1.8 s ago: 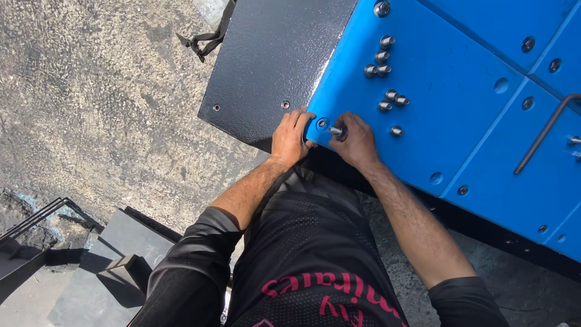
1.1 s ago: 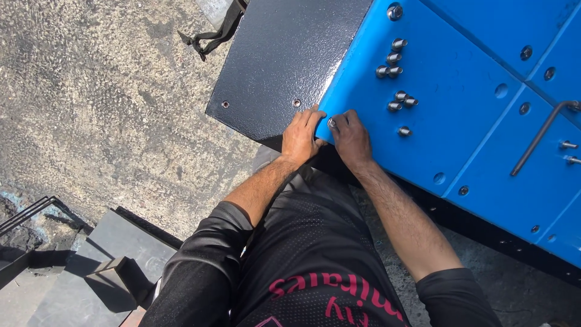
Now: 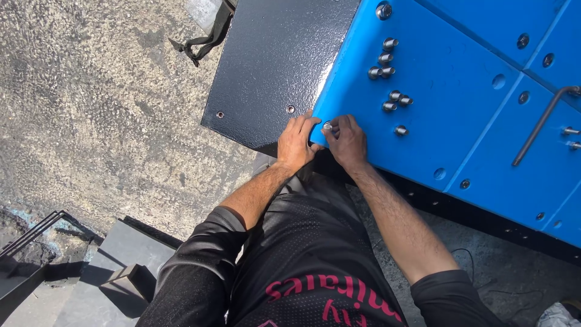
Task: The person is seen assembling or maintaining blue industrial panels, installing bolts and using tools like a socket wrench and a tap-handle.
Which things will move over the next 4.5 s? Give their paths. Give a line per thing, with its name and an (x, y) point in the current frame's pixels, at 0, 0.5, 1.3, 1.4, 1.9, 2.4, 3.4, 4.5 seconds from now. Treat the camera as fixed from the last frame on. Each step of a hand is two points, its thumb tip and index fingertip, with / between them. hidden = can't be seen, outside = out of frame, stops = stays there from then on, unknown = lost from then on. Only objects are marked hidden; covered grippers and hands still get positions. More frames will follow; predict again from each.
steel hex bolt with washer: (329, 128) (332, 126) (340, 124) (340, 124) (342, 125) (335, 126) (330, 134) (330, 134)
steel hex bolt with washer: (400, 131) (400, 131) (400, 131) (400, 131) (400, 131) (400, 131) (400, 131) (427, 189)
left hand: (321, 149)/(318, 121) (321, 149)/(309, 115) (312, 149)/(299, 128) (311, 148)/(299, 129) (309, 145)/(300, 128) (313, 144)/(305, 130) (321, 140)/(317, 129) (381, 195)/(407, 177)
right hand: (324, 132)/(334, 127) (325, 133)/(337, 129) (333, 133)/(347, 127) (335, 133)/(346, 126) (339, 123)/(350, 131) (330, 126)/(341, 133) (377, 138)/(392, 141) (415, 190)/(425, 185)

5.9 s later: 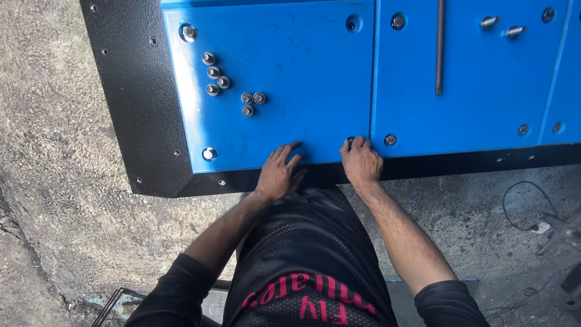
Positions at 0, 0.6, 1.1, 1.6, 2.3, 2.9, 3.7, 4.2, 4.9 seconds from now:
steel hex bolt with washer: (351, 142) (352, 143) (349, 142) (343, 139) (349, 139) (348, 139) (346, 136) (344, 138) (343, 159)
left hand: (306, 172)/(305, 155) (282, 165)/(279, 155) (281, 161)/(277, 152) (281, 160)/(276, 152) (281, 158)/(277, 151) (280, 156)/(275, 149) (281, 156)/(276, 148) (281, 155)/(277, 147) (269, 122)/(258, 110)
right hand: (346, 144)/(359, 149) (353, 150)/(366, 148) (351, 151)/(361, 141) (344, 146)/(358, 144) (353, 152)/(362, 141) (349, 149)/(357, 138) (349, 143)/(360, 136) (345, 146)/(358, 141) (353, 131)/(362, 134)

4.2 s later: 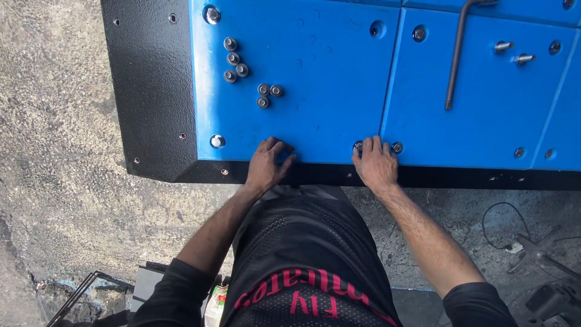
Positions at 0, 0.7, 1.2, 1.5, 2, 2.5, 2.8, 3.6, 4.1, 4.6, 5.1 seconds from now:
steel hex bolt with washer: (359, 146) (357, 169) (357, 169) (357, 169) (357, 169) (357, 169) (357, 169) (357, 169) (357, 169) (357, 169) (360, 148)
steel hex bolt with washer: (276, 90) (276, 90) (321, 111) (347, 123) (384, 85) (380, 59) (371, 59) (363, 57) (363, 58) (429, 12) (429, 12)
left hand: (293, 158)/(289, 149) (285, 125)/(276, 112) (284, 131)/(283, 124) (329, 136)/(325, 127) (358, 111)/(352, 105) (334, 142)/(335, 132) (328, 145)/(326, 137) (325, 142)/(323, 135) (324, 142)/(321, 134) stops
right hand: (355, 152)/(369, 148) (367, 139)/(375, 142) (365, 135)/(368, 138) (335, 153)/(332, 141) (363, 116)/(362, 107) (369, 84)/(371, 70) (369, 80)/(374, 69) (364, 71)/(379, 70) (362, 71)/(380, 64) (353, 86)/(368, 99) (359, 159)/(364, 148)

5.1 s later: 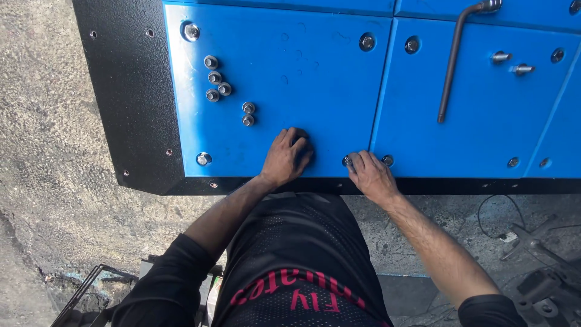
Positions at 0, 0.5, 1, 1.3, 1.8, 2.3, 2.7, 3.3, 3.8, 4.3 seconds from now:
steel hex bolt with washer: (348, 161) (388, 148) (388, 148) (388, 148) (389, 147) (385, 142) (394, 129) (381, 123) hidden hidden
L-shaped socket wrench: (451, 64) (451, 64) (490, 99) (432, 142) (458, 119) (411, 93) (446, 150) (370, 165) (344, 129) (451, 109)
left hand: (308, 154)/(306, 146) (309, 174)/(306, 165) (307, 171)/(303, 165) (305, 167)/(300, 162) (309, 167)/(304, 160) (304, 165)/(299, 159) (293, 166)/(288, 162) (353, 187)/(342, 185) (338, 128)/(331, 125) (384, 154)/(381, 133)
right hand: (348, 169)/(353, 158) (426, 94)/(448, 83) (461, 106)/(461, 113) (413, 138)/(414, 148) (414, 156)/(426, 146) (400, 149)/(403, 130) (435, 161)/(444, 164) (366, 172)/(352, 186) (349, 139)/(357, 131) (433, 103)/(424, 116)

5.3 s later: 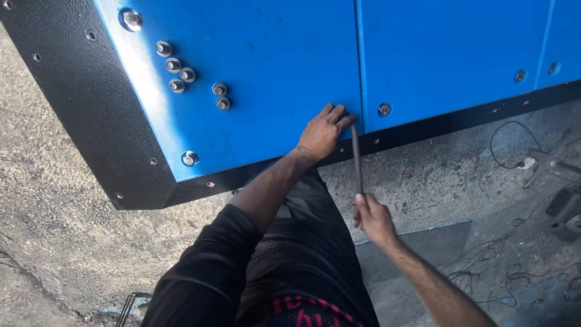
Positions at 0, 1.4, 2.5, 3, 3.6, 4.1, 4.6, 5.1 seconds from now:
steel hex bolt with washer: hidden (354, 137) (369, 166) (356, 144) (347, 145) (346, 139) (345, 137) (345, 133)
L-shaped socket wrench: (358, 170) (385, 201) (281, 173) (280, 174) (275, 171) (273, 165) stops
left hand: (340, 134)/(355, 114) (349, 196)/(343, 178) (284, 146)/(287, 152) (292, 155)/(290, 159) (288, 154)/(284, 160) (289, 148)/(284, 157) stops
right hand: (361, 197)/(354, 205) (379, 222)/(369, 238) (359, 162)/(361, 151) (347, 148)/(356, 139) (344, 150)/(348, 137) (344, 146)/(351, 134) (340, 141)/(354, 139) (342, 138)/(355, 141)

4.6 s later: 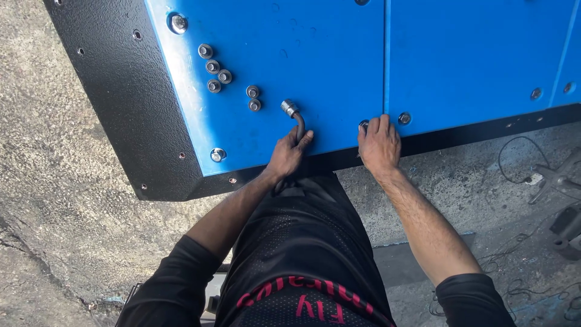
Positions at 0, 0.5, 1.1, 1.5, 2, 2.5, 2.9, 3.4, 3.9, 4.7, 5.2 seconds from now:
L-shaped socket wrench: (294, 148) (293, 146) (293, 146) (292, 146) (291, 145) (289, 144) (289, 145) (289, 145) (376, 167) (432, 104) (414, 82)
left hand: (312, 132)/(304, 144) (311, 132)/(304, 145) (311, 132)/(304, 145) (312, 132)/(307, 143) (309, 131)/(303, 144) (307, 130)/(302, 141) (307, 129)/(302, 140) (309, 128)/(305, 137) (373, 172)/(375, 167) (329, 185)/(319, 175) (352, 149)/(348, 141)
right hand: (359, 130)/(373, 127) (361, 127)/(373, 130) (364, 132)/(374, 125) (361, 132)/(370, 126) (360, 129)/(374, 126) (359, 130)/(373, 125) (363, 128)/(377, 120) (361, 125)/(375, 118) (373, 146)/(365, 134) (375, 131)/(378, 125) (378, 135)/(371, 127)

